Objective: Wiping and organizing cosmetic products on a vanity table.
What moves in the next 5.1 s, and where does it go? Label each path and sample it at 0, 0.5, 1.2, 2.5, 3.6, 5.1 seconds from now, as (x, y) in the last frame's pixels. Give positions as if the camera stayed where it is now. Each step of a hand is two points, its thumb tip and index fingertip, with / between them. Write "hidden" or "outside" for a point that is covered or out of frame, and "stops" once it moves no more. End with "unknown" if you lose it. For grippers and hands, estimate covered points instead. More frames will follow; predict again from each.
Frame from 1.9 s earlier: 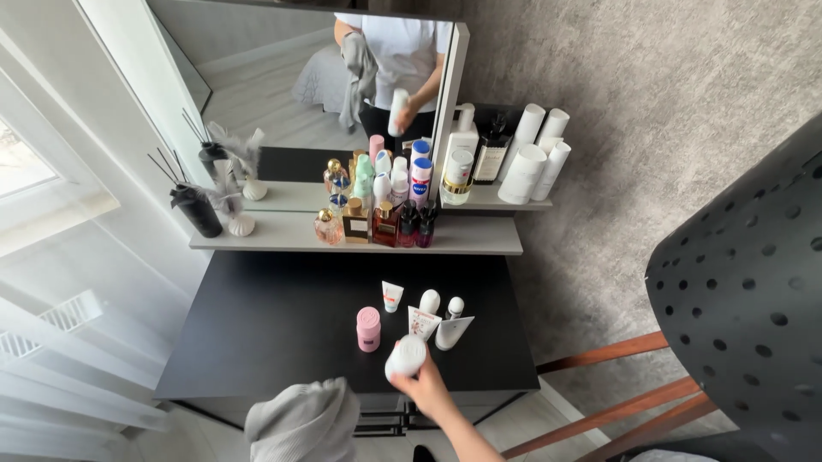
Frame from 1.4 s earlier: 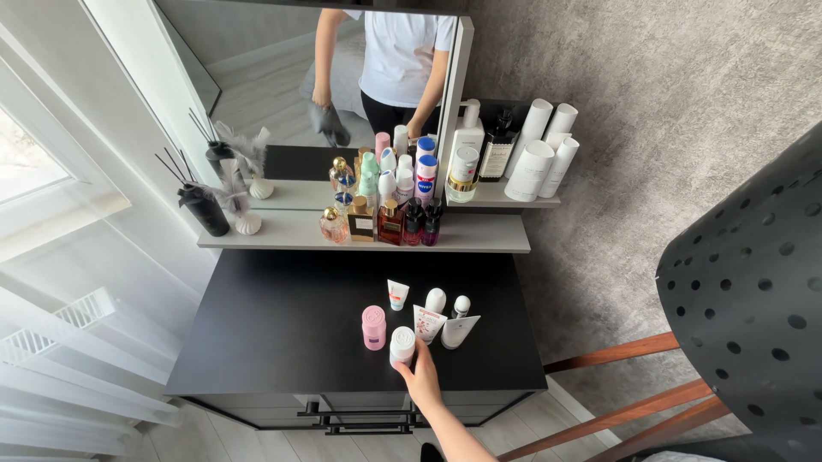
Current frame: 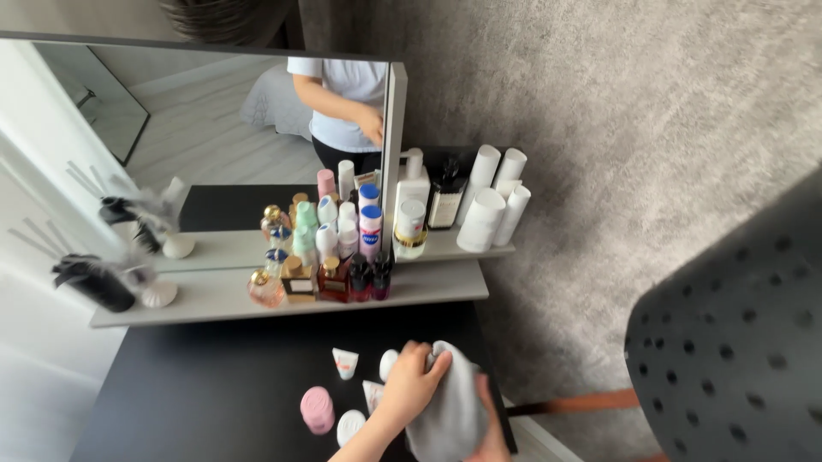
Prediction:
gray cloth: (450, 406) hidden hidden hidden (461, 330) hidden
large white tube: (420, 401) (420, 401) (420, 401) (420, 401) (420, 401) (464, 363)
left hand: (441, 354)/(432, 352) (397, 299)/(397, 294) (369, 329)/(370, 321) (373, 333)/(372, 332) (416, 368)/(401, 313) (410, 405)/(394, 377)
right hand: (485, 370)/(448, 358) (389, 293)/(390, 289) (454, 284)/(455, 278) (426, 264)/(423, 259) (476, 311)/(478, 300) (442, 368)/(466, 346)

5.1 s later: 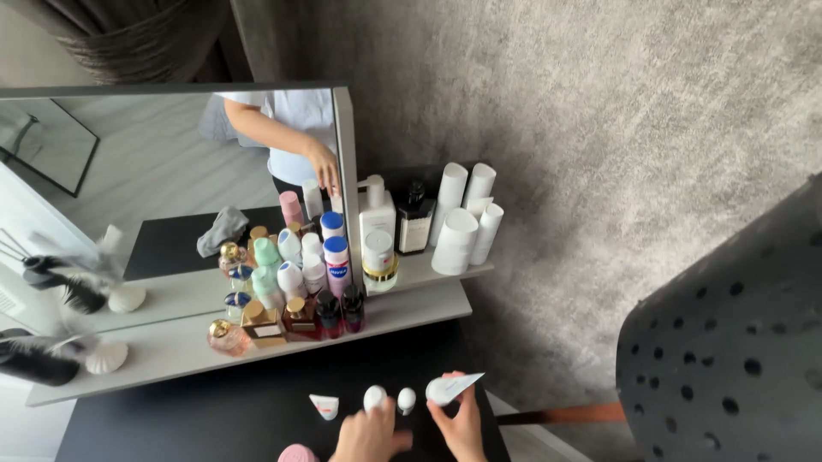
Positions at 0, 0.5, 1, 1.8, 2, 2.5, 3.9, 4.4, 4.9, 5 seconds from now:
white cylindrical container: hidden hidden hidden hidden outside outside (419, 289) (410, 288) stops
pink deodorant stick: (298, 454) (298, 454) (298, 454) (298, 454) (298, 454) (298, 454) (298, 454) (298, 454) (352, 408) (413, 359)
small white tube with mint cap: (325, 407) (325, 407) (325, 407) (325, 407) (325, 407) (325, 398) (254, 429) (251, 417) (255, 422) (276, 412)
large white tube: (451, 388) (392, 294) hidden hidden hidden hidden hidden hidden hidden hidden
right hand: (428, 397)/(451, 369) (384, 301)/(404, 277) (389, 327)/(397, 296) (381, 290)/(390, 273) (382, 295)/(397, 280) outside/(334, 441) (407, 288)/(418, 275) (341, 401)/(354, 368) (368, 434)/(387, 398) (399, 382)/(423, 351)

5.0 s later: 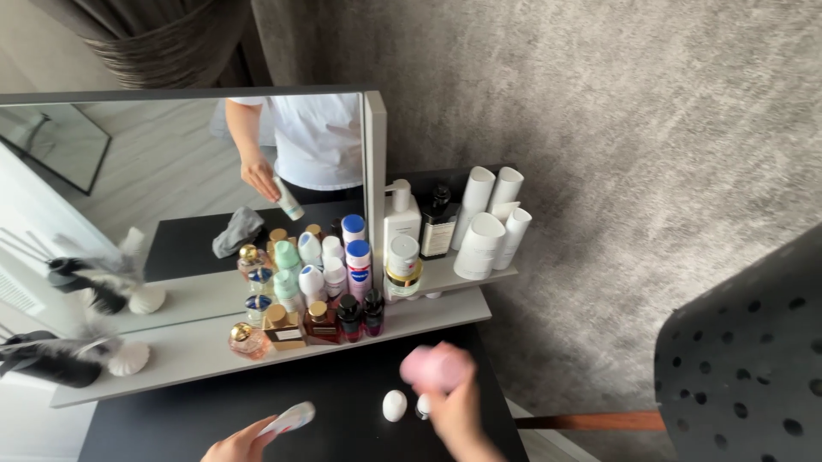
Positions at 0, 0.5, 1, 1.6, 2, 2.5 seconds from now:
pink deodorant stick: (434, 368) (459, 294) hidden hidden hidden hidden
small white tube with mint cap: (290, 418) (409, 340) (410, 331) (413, 303) (405, 305) (407, 299)
white roll-on with oval cap: (394, 406) (394, 406) (394, 406) (394, 406) (394, 406) (401, 378)
small bottle with round white cap: (423, 407) (423, 407) (423, 407) (423, 407) (423, 407) (426, 388)
left hand: (272, 430)/(274, 411) (397, 348)/(397, 337) (401, 339)/(402, 333) (396, 336)/(394, 317) (391, 395)/(387, 366) (412, 385)/(396, 361)
right hand: (419, 391)/(444, 360) (458, 289)/(467, 273) (452, 295)/(469, 276) (406, 308)/(411, 299) (412, 307)/(419, 295) (422, 398)/(429, 371)

